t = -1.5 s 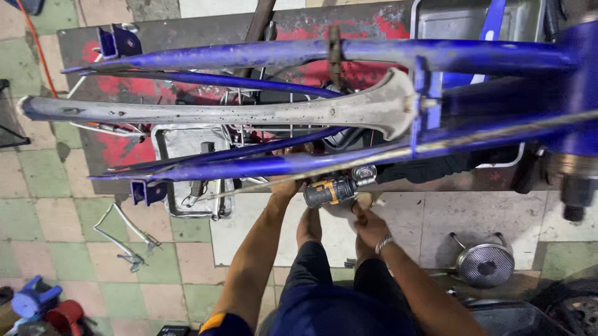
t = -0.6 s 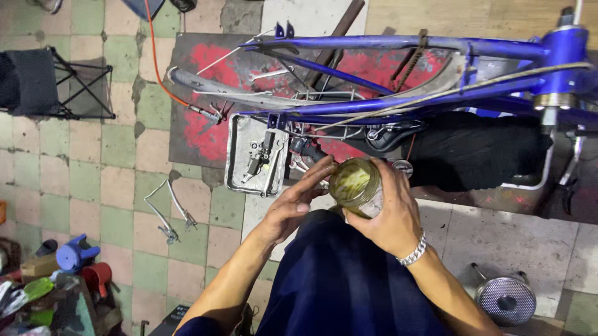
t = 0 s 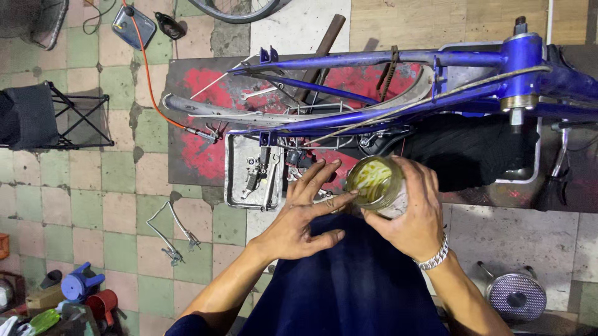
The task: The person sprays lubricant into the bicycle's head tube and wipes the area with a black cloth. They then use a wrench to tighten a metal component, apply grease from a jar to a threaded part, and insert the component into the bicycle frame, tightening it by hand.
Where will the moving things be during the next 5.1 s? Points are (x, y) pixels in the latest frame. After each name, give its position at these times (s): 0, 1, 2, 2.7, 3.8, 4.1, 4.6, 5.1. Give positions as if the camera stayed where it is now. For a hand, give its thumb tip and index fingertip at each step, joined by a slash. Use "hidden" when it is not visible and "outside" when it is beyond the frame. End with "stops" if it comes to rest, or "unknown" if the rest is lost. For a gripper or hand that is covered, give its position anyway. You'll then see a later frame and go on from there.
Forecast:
open grease jar: (376, 184) (390, 182) (331, 194) hidden (332, 159) stops
black cloth: (467, 149) (467, 149) (467, 149) (467, 149) (471, 159) (484, 165) (506, 171) (491, 169)
left hand: (339, 238)/(355, 200) (318, 197)/(349, 182) (335, 208)/(310, 163) (320, 180)/(319, 165) (417, 181)/(399, 163) (427, 168)/(429, 170) (450, 171)/(455, 168) (459, 212)/(456, 187)
right hand: (368, 207)/(397, 158) (385, 202)/(409, 150) (331, 213)/(355, 167) (418, 231)/(429, 223) (478, 182)/(472, 164) (487, 190)/(478, 172) (470, 175)/(472, 163) (451, 158)/(453, 163)

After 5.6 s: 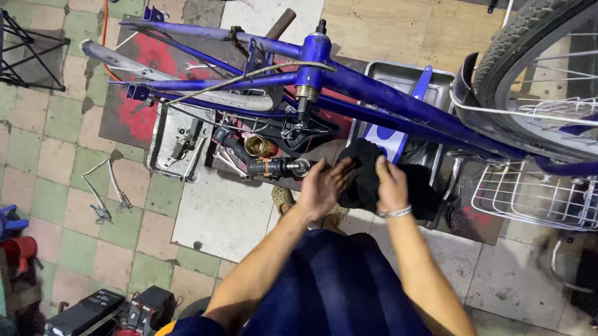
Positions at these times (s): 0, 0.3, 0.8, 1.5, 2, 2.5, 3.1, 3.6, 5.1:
black cloth: (381, 179) (377, 177) (355, 159) stops
left hand: (332, 169)/(354, 162) (358, 175)/(378, 174) (346, 194)/(343, 176) (322, 114)/(299, 109) (311, 108)/(314, 115) (311, 105)/(306, 104) (312, 104)/(306, 104) (317, 96)/(305, 85) (318, 101)/(305, 91)
right hand: (378, 159)/(368, 161) (369, 156)/(368, 156) (376, 137)/(399, 131) (331, 37)/(322, 43) stops

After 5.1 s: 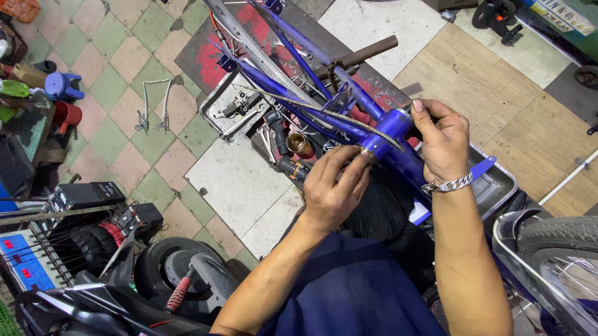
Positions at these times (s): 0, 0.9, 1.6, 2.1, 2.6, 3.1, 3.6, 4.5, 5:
left hand: (368, 164)/(360, 151) (358, 157)/(361, 155) (366, 164)/(363, 164) (366, 166)/(354, 165) (353, 166)/(362, 172) (362, 162)/(362, 167) (364, 166)/(356, 173) (366, 173)/(353, 164) (366, 174)/(362, 168)

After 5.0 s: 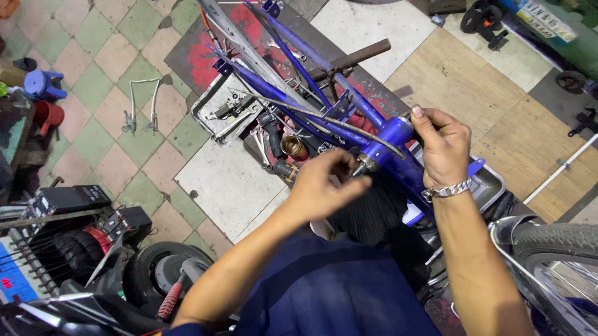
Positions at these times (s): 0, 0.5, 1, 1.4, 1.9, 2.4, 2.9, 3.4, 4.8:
black cloth: (372, 213) (372, 213) (372, 213) (372, 213) (372, 213) (372, 213) (375, 208) (372, 217) (371, 200)
left hand: (362, 175)/(358, 169) (365, 169)/(361, 177) (371, 177)/(357, 166) (371, 175)/(353, 166) (361, 178)/(352, 168) (358, 186)/(351, 159) (317, 186)/(343, 185) (346, 210)/(358, 216) (389, 198)/(402, 206)
right hand: (416, 111)/(411, 113) (416, 113)/(409, 116) (420, 111)/(414, 114) (417, 110)/(412, 112) (408, 110)/(403, 113) (412, 108)/(409, 109) (370, 225)/(398, 210) (389, 217)/(386, 215) (393, 191)/(406, 185)

